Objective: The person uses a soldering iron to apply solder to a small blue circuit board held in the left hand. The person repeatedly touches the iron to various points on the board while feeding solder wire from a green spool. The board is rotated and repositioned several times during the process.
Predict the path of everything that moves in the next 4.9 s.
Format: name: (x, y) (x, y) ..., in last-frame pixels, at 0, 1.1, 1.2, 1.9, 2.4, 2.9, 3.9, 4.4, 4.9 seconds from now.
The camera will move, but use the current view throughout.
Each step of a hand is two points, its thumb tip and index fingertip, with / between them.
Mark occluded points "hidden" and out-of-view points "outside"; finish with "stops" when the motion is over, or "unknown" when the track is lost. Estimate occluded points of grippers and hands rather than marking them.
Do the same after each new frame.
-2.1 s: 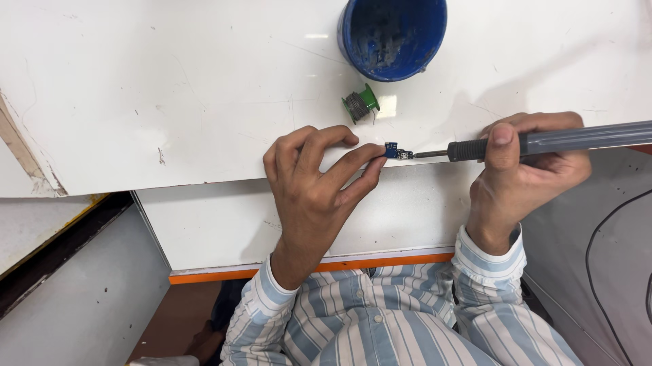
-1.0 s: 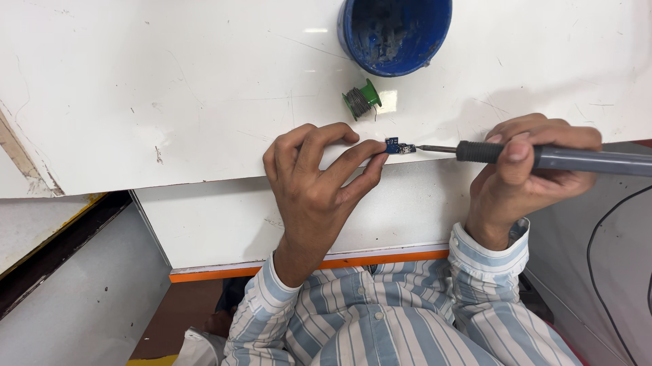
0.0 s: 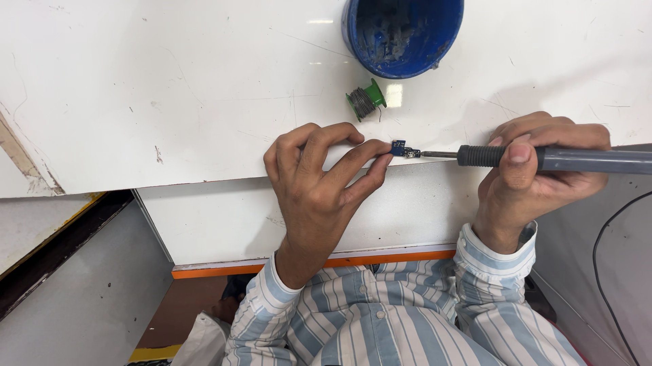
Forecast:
small blue circuit board: (404, 150) (394, 154) (393, 153) (393, 154) (391, 157) (391, 153) (387, 151) (387, 152) (381, 150)
grey soldering iron: (544, 159) (532, 158) (531, 157) (529, 154) (525, 154) (522, 155) (530, 153) (543, 155) (543, 157)
left hand: (388, 163)/(376, 151) (377, 168)/(365, 154) (377, 167)/(365, 153) (376, 165)/(366, 153) (377, 165)/(366, 160) (376, 166)/(363, 164) (378, 171)/(369, 147) (369, 173)/(365, 146) (385, 181)/(363, 148)
right hand: (517, 142)/(538, 136) (503, 133)/(521, 138) (504, 132)/(522, 137) (503, 128)/(520, 136) (498, 129)/(512, 138) (495, 131)/(510, 140) (514, 130)/(521, 139) (526, 132)/(530, 143) (529, 137)/(529, 146)

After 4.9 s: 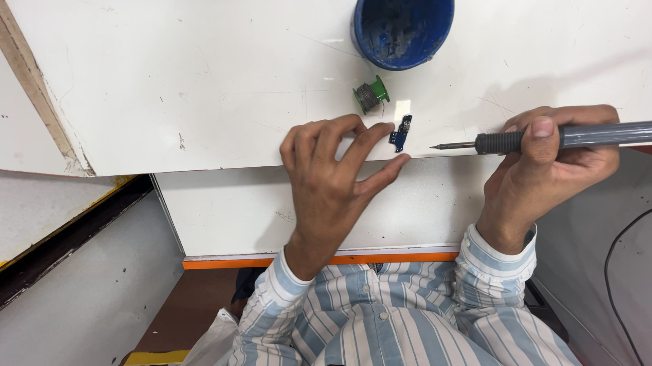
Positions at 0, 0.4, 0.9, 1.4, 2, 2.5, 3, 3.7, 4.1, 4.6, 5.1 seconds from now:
grey soldering iron: (555, 137) (550, 136) (528, 124) (526, 126) (524, 127) stops
left hand: (405, 164)/(385, 131) (394, 160)/(390, 133) (391, 150)/(391, 125) stops
right hand: (541, 116)/(542, 129) (534, 114)/(540, 126) (507, 101)/(521, 115) (502, 103)/(516, 117) (499, 105)/(516, 117) (505, 104)/(520, 117) (503, 103)/(518, 116) (500, 108)/(518, 112) (497, 111)/(516, 118) stops

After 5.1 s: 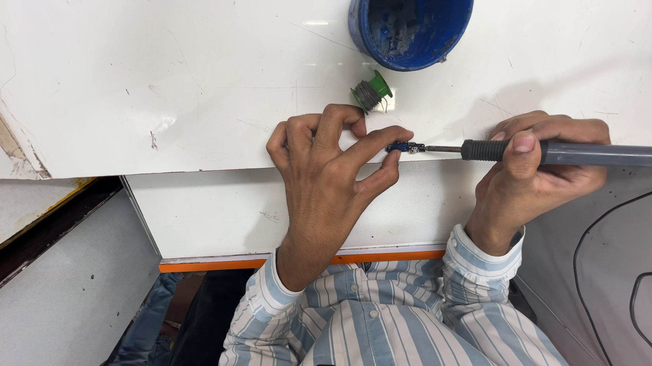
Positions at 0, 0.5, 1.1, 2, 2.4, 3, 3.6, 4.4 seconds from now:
right hand: (522, 127)/(537, 136) (521, 127)/(539, 133) (533, 130)/(542, 140) (521, 131)/(538, 138) (525, 132)/(542, 139) (536, 133)/(543, 143) (543, 132)/(545, 144) (547, 132)/(550, 142)

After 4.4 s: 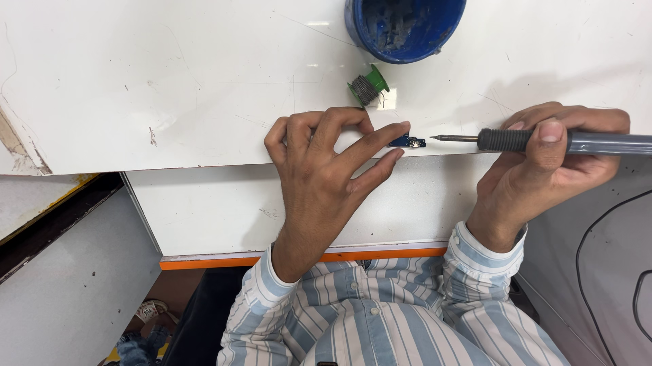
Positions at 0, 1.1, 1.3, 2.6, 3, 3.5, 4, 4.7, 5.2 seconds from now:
small blue circuit board: (406, 141) (416, 143) (420, 141) (407, 140) stops
grey soldering iron: (558, 142) (564, 143) (565, 142) (576, 136) (562, 139) (545, 141) (545, 140) stops
left hand: (399, 159)/(398, 131) (404, 159)/(399, 137) (402, 158)/(401, 137) (385, 167)/(400, 155) (385, 163)/(399, 152) (381, 162)/(397, 152) (384, 163)/(396, 150) stops
right hand: (549, 116)/(553, 128) (555, 117)/(557, 128) (561, 118)/(559, 130) (573, 115)/(565, 129) (550, 117)/(552, 128) (520, 117)/(536, 126) (520, 122)/(537, 124) (511, 118)/(531, 122) (509, 117)/(530, 120)

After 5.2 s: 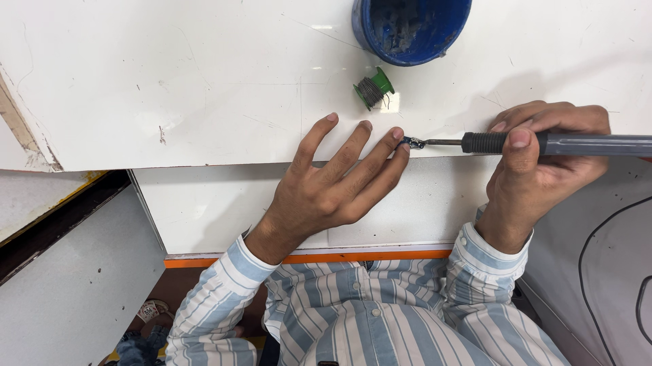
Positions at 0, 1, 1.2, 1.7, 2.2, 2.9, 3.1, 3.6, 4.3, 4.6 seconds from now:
right hand: (515, 123)/(536, 126) (510, 126)/(529, 128) (507, 126)/(529, 129) (506, 121)/(527, 127) (507, 118)/(528, 124) (510, 117)/(527, 124) (505, 117)/(525, 125) (502, 122)/(526, 128) (499, 121)/(522, 127) (506, 121)/(524, 129)

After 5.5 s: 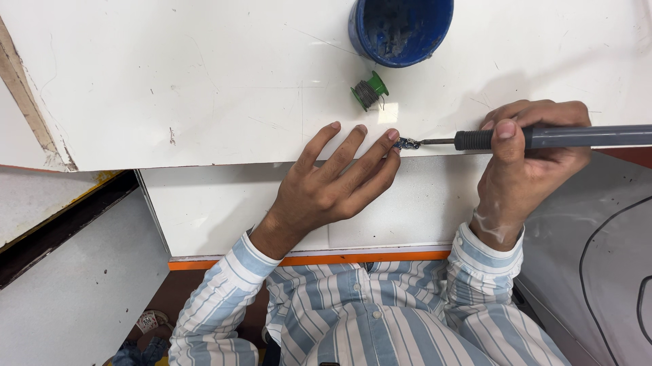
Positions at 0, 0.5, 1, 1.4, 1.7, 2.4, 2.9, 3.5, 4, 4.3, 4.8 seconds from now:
grey soldering iron: (540, 138) (539, 140) (555, 134) (552, 136) (535, 143) (529, 147) (525, 149) (528, 147) (526, 146) (525, 144) (533, 143)
left hand: (386, 166)/(391, 156) (385, 164)/(390, 156) (381, 167)/(391, 157) (391, 160)/(386, 141) stops
right hand: (504, 117)/(521, 128) (503, 117)/(521, 126) (538, 113)/(539, 125) (537, 115)/(539, 127) (510, 125)/(523, 132) (498, 127)/(516, 132) (497, 127)/(516, 133) (503, 128)/(519, 132) (496, 123)/(517, 129) (497, 124)/(518, 129) (509, 122)/(523, 129)

